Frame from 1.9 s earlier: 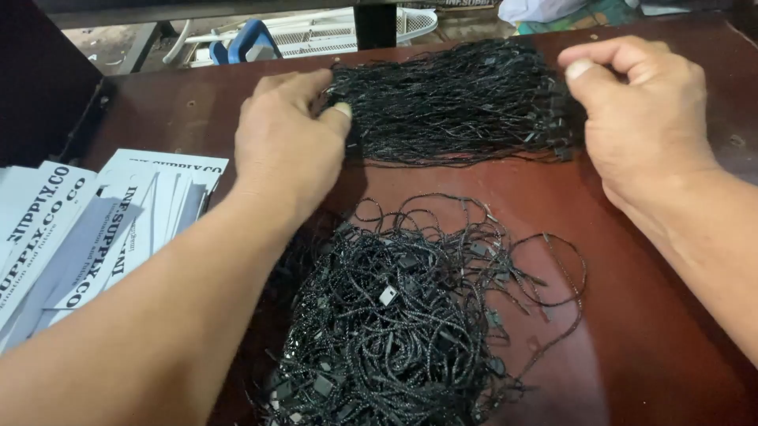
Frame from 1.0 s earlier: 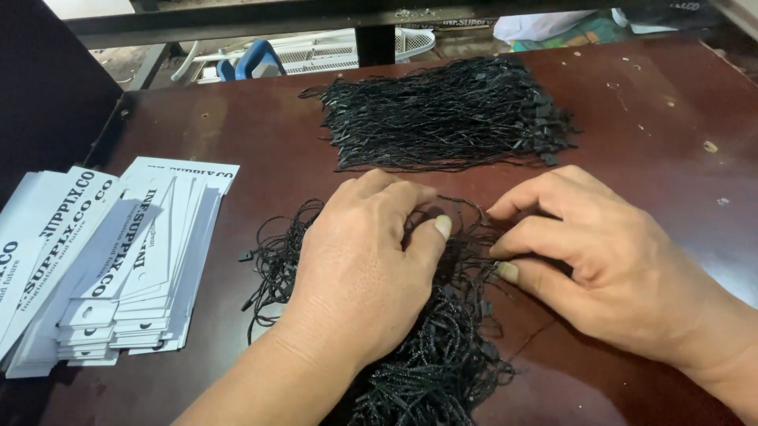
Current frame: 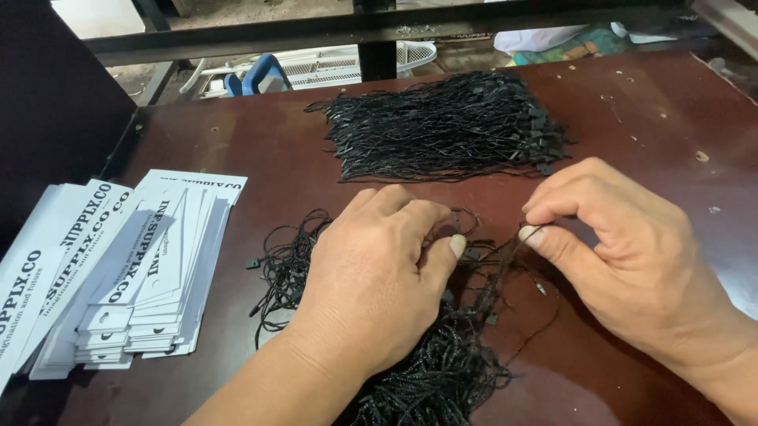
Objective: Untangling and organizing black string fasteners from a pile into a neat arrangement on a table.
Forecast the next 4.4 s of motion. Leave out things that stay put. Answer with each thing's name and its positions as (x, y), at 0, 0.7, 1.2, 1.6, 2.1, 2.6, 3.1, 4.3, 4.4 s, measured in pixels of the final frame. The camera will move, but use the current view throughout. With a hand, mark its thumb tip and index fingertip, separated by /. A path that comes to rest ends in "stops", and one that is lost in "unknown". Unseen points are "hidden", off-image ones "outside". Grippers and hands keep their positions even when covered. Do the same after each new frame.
black string fastener: (500, 270) (506, 260) (542, 195) (506, 238) (516, 177) (510, 199) (480, 161) (448, 125) hidden
left hand: (454, 236)/(451, 228) (461, 226)/(451, 208) (497, 200)/(495, 225) (446, 194)/(440, 181) (439, 172)/(465, 198) (493, 189)/(452, 107) (401, 171)/(406, 201) (347, 138)/(353, 144) (339, 137)/(342, 137)
right hand: (529, 225)/(532, 226) (540, 215)/(545, 205) (602, 127)/(602, 107) (559, 214)/(552, 212) (598, 159)/(595, 151) (522, 195)/(518, 189) (564, 134)/(562, 131) (555, 108)/(542, 99) (575, 103)/(568, 86)

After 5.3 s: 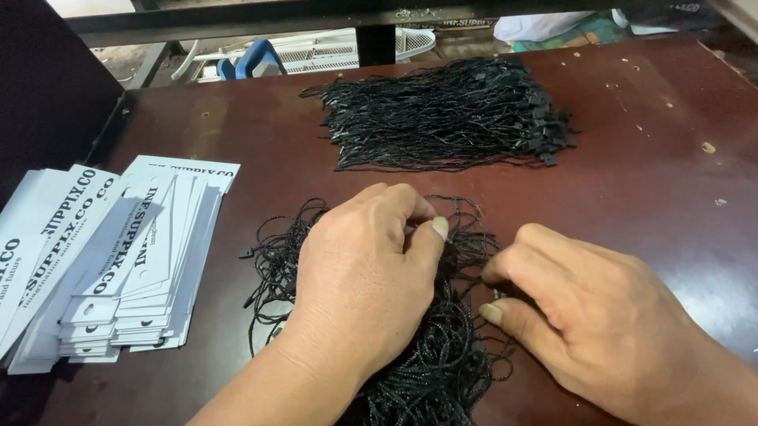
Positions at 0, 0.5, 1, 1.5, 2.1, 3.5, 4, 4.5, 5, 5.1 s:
black string fastener: hidden hidden (479, 297) (513, 280) (547, 243) (477, 180) (472, 163) (447, 108) hidden hidden
left hand: (436, 221)/(427, 238) (434, 222)/(427, 237) (435, 223)/(427, 240) (436, 222)/(428, 238) (456, 213)/(440, 220) (356, 179)/(369, 197) (349, 164)/(362, 178) (345, 114)/(344, 118) (342, 136)/(322, 76) (388, 163)/(390, 132)
right hand: (486, 302)/(494, 287) (512, 309)/(497, 295) (500, 301)/(522, 303) (533, 249)/(512, 248) (583, 206)/(573, 179) (600, 175)/(597, 160) (594, 133)/(608, 128) (555, 87)/(553, 78) (561, 123)/(543, 100) (500, 210)/(486, 213)

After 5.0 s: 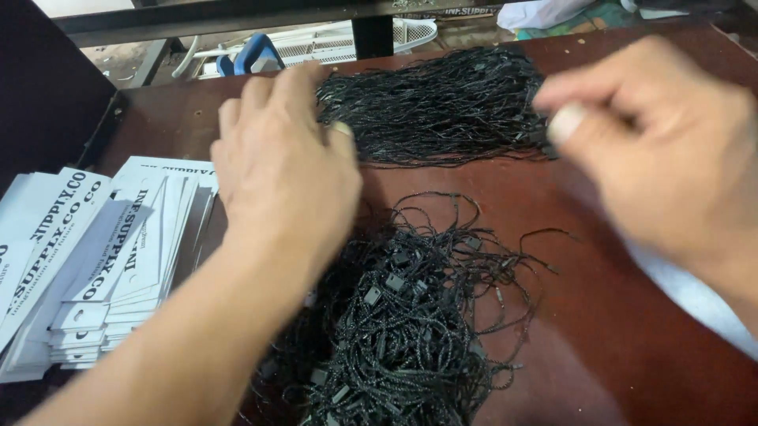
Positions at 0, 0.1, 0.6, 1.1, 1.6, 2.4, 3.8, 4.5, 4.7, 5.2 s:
black string fastener: hidden hidden (464, 245) (503, 170) (532, 191) (467, 144) (451, 106) (445, 108) hidden hidden
left hand: (336, 130)/(313, 68) (384, 158)/(386, 125) (420, 211)/(429, 221) (529, 196)/(523, 211) (455, 238)/(449, 265) (341, 140)/(344, 160) (333, 121)/(342, 129) (320, 130)/(336, 122) (299, 126)/(319, 111) (407, 281)/(400, 257)
right hand: (566, 112)/(546, 88) (501, 206)/(486, 208) (483, 252)/(491, 244) (526, 140)/(529, 118) (632, 141)/(616, 150) (603, 116)/(599, 129) (570, 86)/(569, 93) (570, 87)/(562, 98) (590, 90)/(578, 77) (487, 218)/(475, 218)

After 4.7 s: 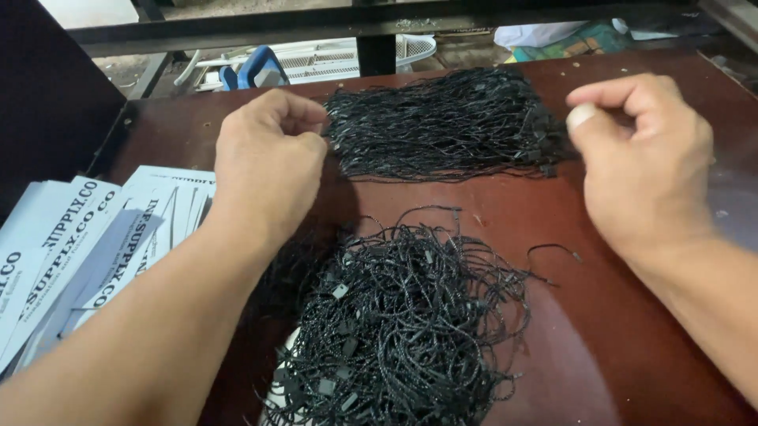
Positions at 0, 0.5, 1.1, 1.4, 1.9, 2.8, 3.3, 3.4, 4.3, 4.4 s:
black string fastener: hidden hidden (424, 266) (454, 247) (510, 231) (506, 247) (491, 231) (489, 231) (541, 200) (530, 184)
left hand: (308, 143)/(327, 129) (411, 295)/(404, 271) (401, 257)/(403, 265) (400, 265)/(403, 268) (382, 268)/(394, 271) (496, 241)/(493, 260) (481, 227)/(465, 246) (473, 226)/(451, 259) (535, 218)/(533, 237) (493, 199)/(496, 234)
right hand: (585, 115)/(574, 102) (487, 235)/(476, 234) (444, 264)/(434, 260) (483, 234)/(474, 229) (557, 186)/(565, 197) (517, 238)/(507, 221) (493, 220)/(493, 214) (492, 224)/(498, 221) (567, 145)/(572, 146) (591, 146)/(596, 145)

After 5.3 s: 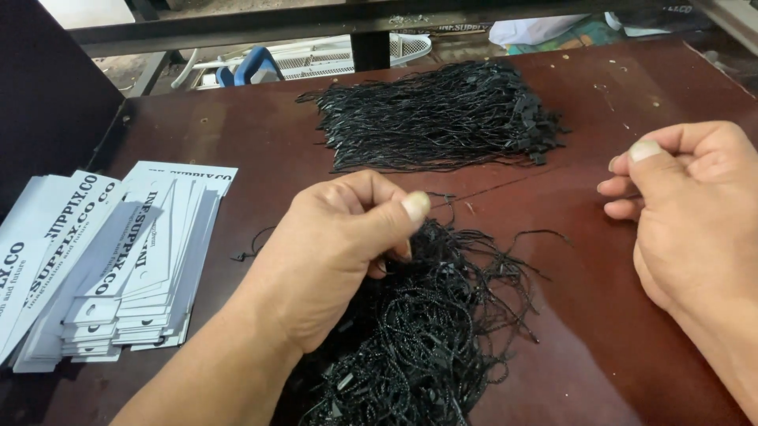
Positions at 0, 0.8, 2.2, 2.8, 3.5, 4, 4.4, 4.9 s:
black string fastener: (512, 182) (522, 183) (465, 173) (461, 167) (440, 121) hidden hidden hidden
left hand: (428, 199)/(404, 225) (420, 213)/(406, 246) (346, 168)/(360, 198) (346, 175)/(329, 208) (333, 133)/(340, 140) (340, 148)/(357, 151) (409, 243)/(404, 247) (397, 282)/(364, 302)
right hand: (648, 143)/(644, 142) (674, 142)/(672, 137) (582, 166)/(577, 162) (585, 150)/(591, 147) (553, 108)/(547, 103) (583, 109)/(568, 91) (481, 269)/(461, 257) (487, 260)/(472, 257)

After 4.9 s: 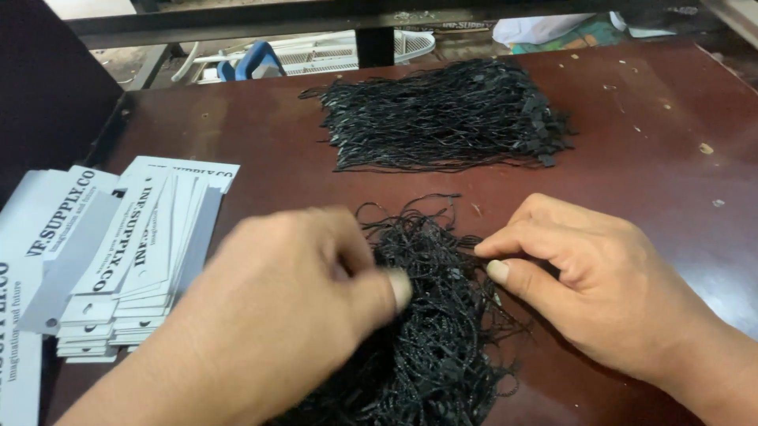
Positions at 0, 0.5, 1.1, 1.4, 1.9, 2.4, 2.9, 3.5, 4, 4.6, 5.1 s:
black string fastener: hidden (452, 242) (467, 234) (492, 228) (516, 218) (506, 200) (511, 177) (589, 189) (532, 166) (458, 174) (452, 156)
left hand: (401, 285)/(366, 306) (447, 223)/(441, 257) (467, 230)/(477, 247) (474, 235)/(457, 267) (510, 242)/(516, 256) (530, 211)/(532, 240) (441, 218)/(430, 248) (412, 288)/(415, 236) (511, 198)/(518, 225) (341, 169)/(352, 191) (336, 165)/(351, 164)
right hand: (494, 264)/(479, 260) (502, 249)/(486, 223) (470, 223)/(457, 209) (514, 180)/(510, 179) (514, 165)/(521, 153) (527, 145)/(546, 137) (626, 121)/(622, 105) (727, 140)/(732, 126) (579, 106)/(560, 97) (584, 168)/(571, 166) (569, 144)/(568, 132)

